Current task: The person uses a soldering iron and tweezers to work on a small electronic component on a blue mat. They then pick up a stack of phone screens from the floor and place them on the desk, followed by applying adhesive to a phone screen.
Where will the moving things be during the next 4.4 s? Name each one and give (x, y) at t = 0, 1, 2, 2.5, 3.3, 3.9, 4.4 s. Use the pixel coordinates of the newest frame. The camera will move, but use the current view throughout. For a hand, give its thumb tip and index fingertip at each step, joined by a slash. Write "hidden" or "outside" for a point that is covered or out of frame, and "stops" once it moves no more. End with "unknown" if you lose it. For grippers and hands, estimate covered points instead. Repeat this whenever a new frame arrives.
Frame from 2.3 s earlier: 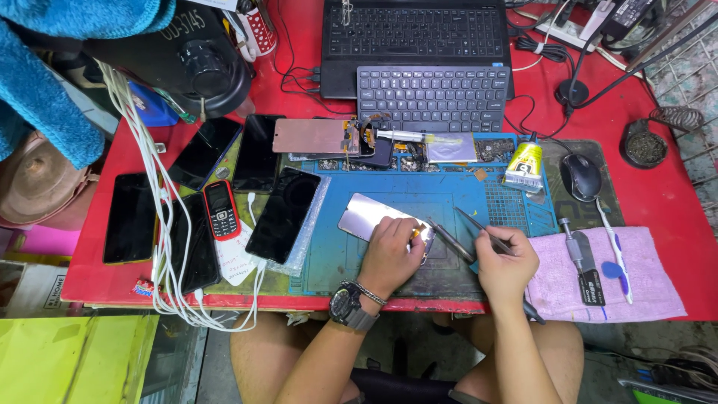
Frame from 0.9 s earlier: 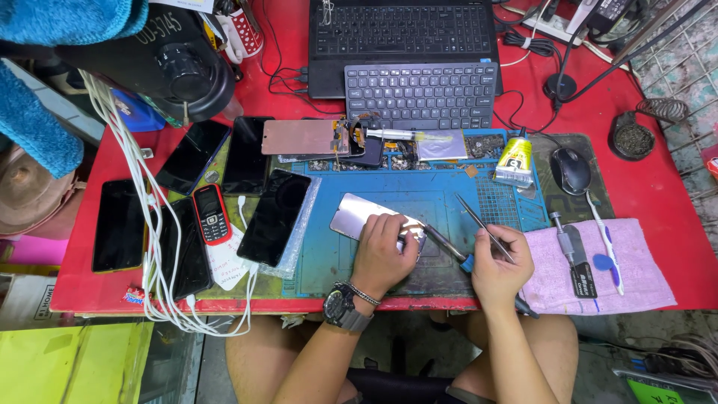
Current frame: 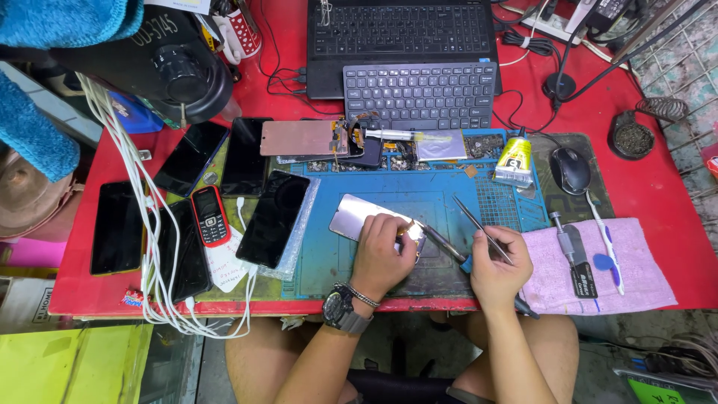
metal tweezers: (484, 231) (538, 240) (601, 232) stops
silver-backed phone screen: (374, 223) (383, 229) (382, 231) (330, 116) (353, 119) (320, 132) hidden
stack of phone screens: (304, 138) (304, 138) (304, 138) (304, 138) (304, 138) (318, 146) (304, 109)
left hand: (404, 235)/(408, 228) (375, 225)/(375, 229) (365, 223)/(374, 210) (292, 121)/(306, 111) (344, 147)/(338, 118) (313, 166)/(315, 125) (311, 140)/(295, 109)
right hand: (480, 230)/(487, 230) (536, 241)/(543, 237) (605, 239)/(610, 234) stops

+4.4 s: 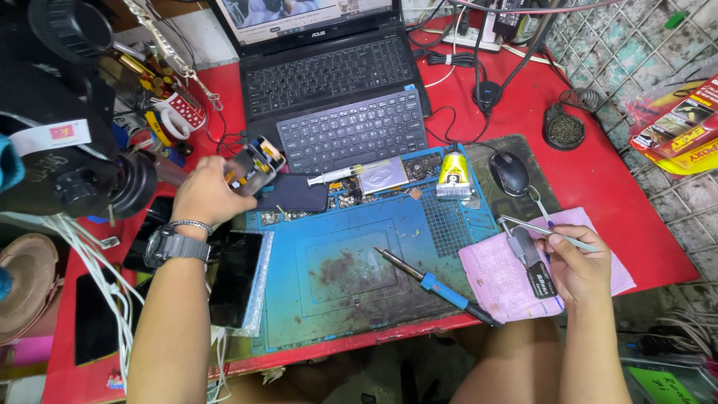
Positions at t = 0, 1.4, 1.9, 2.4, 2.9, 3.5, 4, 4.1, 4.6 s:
metal tweezers: (550, 233) (547, 228) (546, 224) (546, 225) (546, 227) (536, 237) (524, 227) stops
stack of phone screens: (249, 171) (320, 268) (329, 286) (325, 288) (329, 296) (323, 305) (395, 386) (400, 383) outside
left hand: (252, 202)/(234, 176) (343, 292)/(313, 247) (316, 326)/(305, 285) (322, 336)/(305, 291) (326, 336)/(305, 291) (323, 345)/(292, 308) outside outside outside
right hand: (551, 238)/(556, 232) (551, 233)/(554, 229) (549, 231)/(553, 227) (549, 231)/(553, 226) (553, 235)/(553, 225) (557, 252)/(557, 243) outside outside/(405, 403) outside

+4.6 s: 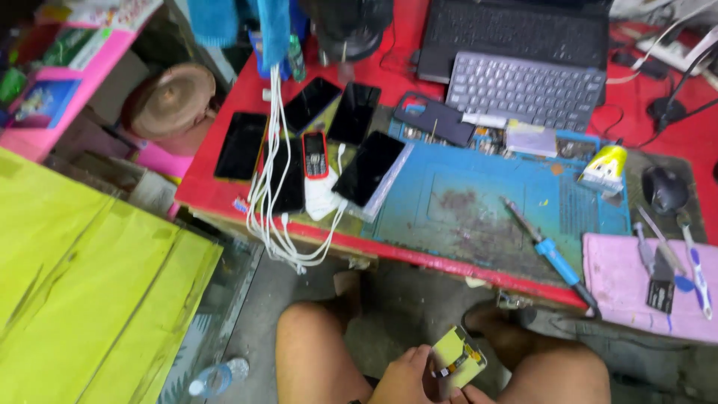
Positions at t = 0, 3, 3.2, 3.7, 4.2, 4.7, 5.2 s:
stack of phone screens: (453, 361) hidden hidden hidden hidden (218, 394) (349, 331)
black and white cardboard box: hidden (389, 188) (406, 181) (409, 184) (369, 229) (359, 298) (359, 298)
right hand: (448, 383)/(438, 361) (404, 192)/(399, 178) (428, 188)/(430, 180) (433, 184)/(431, 182) (398, 263)/(402, 265) (352, 377)/(353, 362) (354, 311)/(346, 313)

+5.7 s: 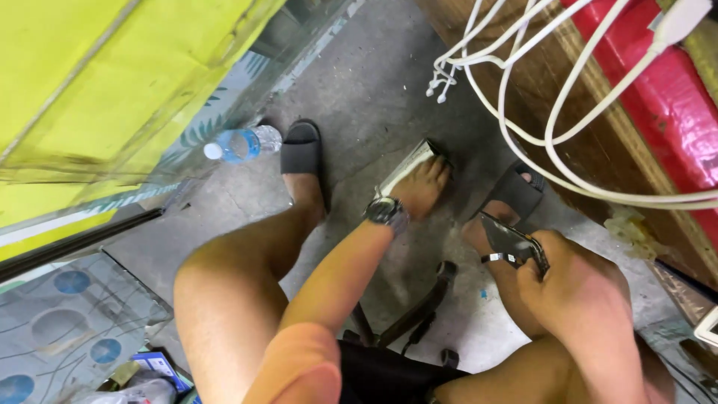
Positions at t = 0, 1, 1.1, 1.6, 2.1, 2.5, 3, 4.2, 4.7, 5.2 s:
stack of phone screens: (516, 245) (508, 236) (508, 237) (509, 230) (504, 219) (506, 217) (503, 210) (390, 185) (361, 394) outside
black and white cardboard box: (413, 174) (410, 172) (408, 171) (406, 173) (416, 168) (410, 178) (405, 172) (422, 158) stops
left hand: (430, 198)/(448, 169) (440, 182)/(446, 171) (440, 181)/(446, 170) (437, 179)/(432, 174) (430, 190)/(430, 186) (440, 195)/(446, 181) (430, 201)/(436, 188) (393, 217)/(400, 209) outside/(314, 401) outside
right hand: (530, 267)/(531, 246) (531, 258)/(527, 234) (530, 259)/(526, 234) (532, 251)/(531, 229) (523, 241)/(524, 221) (527, 239)/(546, 245) (507, 232)/(539, 238) (460, 175)/(469, 168) (523, 308)/(517, 290) (507, 343)/(492, 329)

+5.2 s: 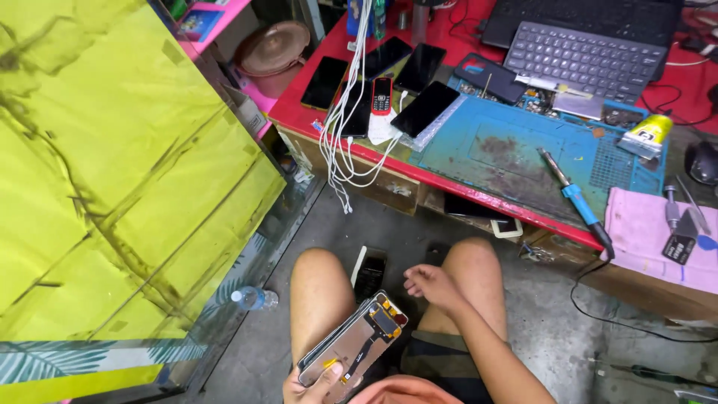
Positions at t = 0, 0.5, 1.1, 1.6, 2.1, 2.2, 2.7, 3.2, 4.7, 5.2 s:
stack of phone screens: (352, 348) (365, 302) (442, 166) (461, 140) (459, 148) (463, 145) (465, 145) (482, 142) (466, 130) (466, 129)
left hand: (340, 366)/(330, 353) (347, 315)/(343, 301) (434, 166)/(427, 163) (456, 133)/(431, 152) (445, 156)/(424, 135) (450, 166)/(439, 130) (448, 167)/(445, 135) (479, 171)/(465, 148) (459, 156)/(449, 134) (454, 148)/(457, 143)
right hand: (409, 273)/(404, 277) (449, 286)/(444, 289) (469, 316)/(469, 315) (528, 302)/(525, 304) (513, 302)/(514, 300) (512, 303)/(513, 300) (506, 301)/(509, 298) (506, 299)/(508, 297) stops

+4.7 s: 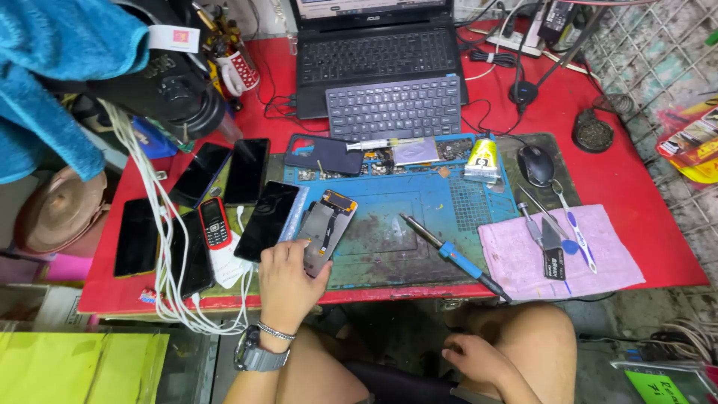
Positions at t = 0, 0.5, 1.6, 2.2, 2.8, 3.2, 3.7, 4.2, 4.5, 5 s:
stack of phone screens: (323, 230) (322, 231) (328, 237) (311, 260) (306, 264) (297, 241) (312, 252) (314, 234) (310, 228) (304, 229)
white-backed phone screen with flex cable: hidden hidden hidden (379, 265) (376, 274) (366, 247) (375, 255) (363, 261) (363, 261) (371, 258)
left hand: (328, 265)/(306, 246) (318, 262)/(319, 251) (366, 243)/(358, 215) (392, 263)/(393, 245) (378, 301)/(386, 263) (372, 273)/(377, 239) (382, 269)/(388, 236) (352, 261)/(332, 226) (330, 241)/(304, 207) (352, 271)/(371, 236)

